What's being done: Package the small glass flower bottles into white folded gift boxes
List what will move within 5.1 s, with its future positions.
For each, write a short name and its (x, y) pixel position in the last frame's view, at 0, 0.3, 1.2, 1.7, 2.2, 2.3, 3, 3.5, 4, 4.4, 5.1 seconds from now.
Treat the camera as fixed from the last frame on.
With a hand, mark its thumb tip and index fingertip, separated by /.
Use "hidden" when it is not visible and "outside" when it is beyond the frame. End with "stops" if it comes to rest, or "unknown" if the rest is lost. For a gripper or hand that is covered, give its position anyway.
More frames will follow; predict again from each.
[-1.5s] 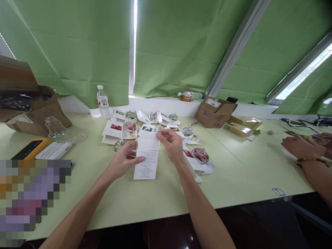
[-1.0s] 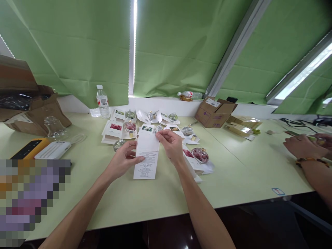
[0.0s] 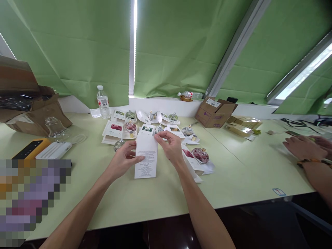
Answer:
right hand: (156, 136)/(156, 138) (156, 138)/(154, 138) (153, 140)/(151, 140) (152, 142)/(149, 140) (149, 144)/(147, 140) (150, 144)/(147, 139) (148, 146)/(146, 141) stops

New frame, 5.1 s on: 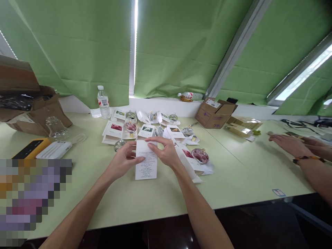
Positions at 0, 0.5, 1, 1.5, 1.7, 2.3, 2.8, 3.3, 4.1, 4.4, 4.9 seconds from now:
right hand: (150, 145)/(145, 141) (149, 148)/(145, 142) (150, 146)/(145, 141) (152, 144)/(147, 139) (151, 146)/(145, 142) (152, 146)/(146, 142) (152, 146)/(145, 143) (153, 146)/(146, 143) (156, 140)/(155, 137) (150, 149)/(148, 149) (147, 152)/(146, 150)

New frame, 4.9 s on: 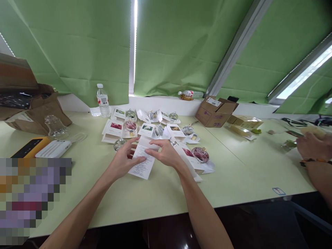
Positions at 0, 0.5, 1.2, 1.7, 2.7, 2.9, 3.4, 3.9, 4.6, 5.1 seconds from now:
left hand: (146, 157)/(140, 139) (144, 154)/(141, 140) (144, 154)/(142, 141) (144, 154)/(141, 141) (146, 158)/(144, 143) (144, 155)/(141, 141) (143, 152)/(135, 146) (143, 153)/(137, 147) (143, 153)/(134, 150) (141, 151)/(134, 148)
right hand: (147, 151)/(146, 149) (151, 146)/(149, 146) (151, 146)/(149, 148) (151, 146)/(147, 143) (148, 147)/(143, 145) (152, 140)/(147, 144) (155, 138)/(150, 146) (151, 143)/(151, 151) (151, 146)/(149, 145) (152, 146)/(152, 141)

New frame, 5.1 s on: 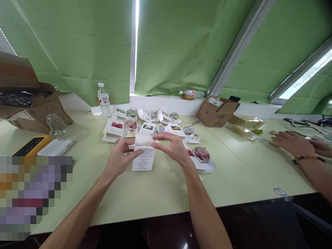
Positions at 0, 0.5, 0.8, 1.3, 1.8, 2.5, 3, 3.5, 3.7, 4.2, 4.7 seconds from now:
white folded gift box: (144, 153) (144, 152) (144, 149) (144, 148) (143, 147) (145, 143) (145, 142) (143, 140) stops
small metal bottle cap: hidden hidden hidden hidden hidden (125, 149) (125, 149) (126, 149) (126, 149) (127, 153) (132, 158)
left hand: (142, 150)/(135, 147) (142, 151)/(138, 141) (142, 151)/(138, 140) (140, 150)/(138, 140) (141, 150)/(135, 136) (122, 138)/(122, 134) (120, 142)/(119, 143) (125, 153)/(127, 151) (125, 153)/(127, 154) (128, 154)/(128, 157) (132, 155)/(135, 152)
right hand: (153, 145)/(153, 140) (152, 143)/(153, 141) (151, 144)/(150, 140) (154, 137)/(150, 138) (150, 148)/(149, 143) (151, 144)/(149, 138) (155, 138)/(153, 132) (150, 148)/(150, 154) (139, 156)/(141, 161) (135, 162)/(134, 161) (134, 162)/(136, 161)

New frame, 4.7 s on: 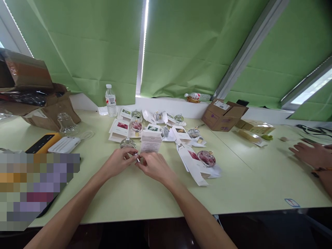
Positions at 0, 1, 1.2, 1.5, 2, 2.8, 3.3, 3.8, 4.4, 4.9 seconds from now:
small metal bottle cap: (137, 158) (138, 158) (138, 158) (138, 157) (137, 159) (136, 157) (137, 156) (140, 152) (141, 151) (138, 153)
left hand: (138, 156)/(139, 153) (137, 160)/(138, 161) (137, 161)/(138, 161) (137, 161)/(138, 160) (136, 162)/(138, 161) (138, 158)/(139, 159) (138, 153)/(139, 158) (128, 149)/(126, 138) (129, 149)/(128, 144) (129, 150)/(128, 145)
right hand: (138, 163)/(141, 162) (142, 160)/(138, 157) (142, 159)/(138, 157) (143, 158)/(140, 155) (146, 157)/(143, 155) (142, 158)/(137, 153) (139, 157)/(136, 156) (142, 154)/(139, 152) (144, 154)/(139, 152) (141, 156)/(137, 153)

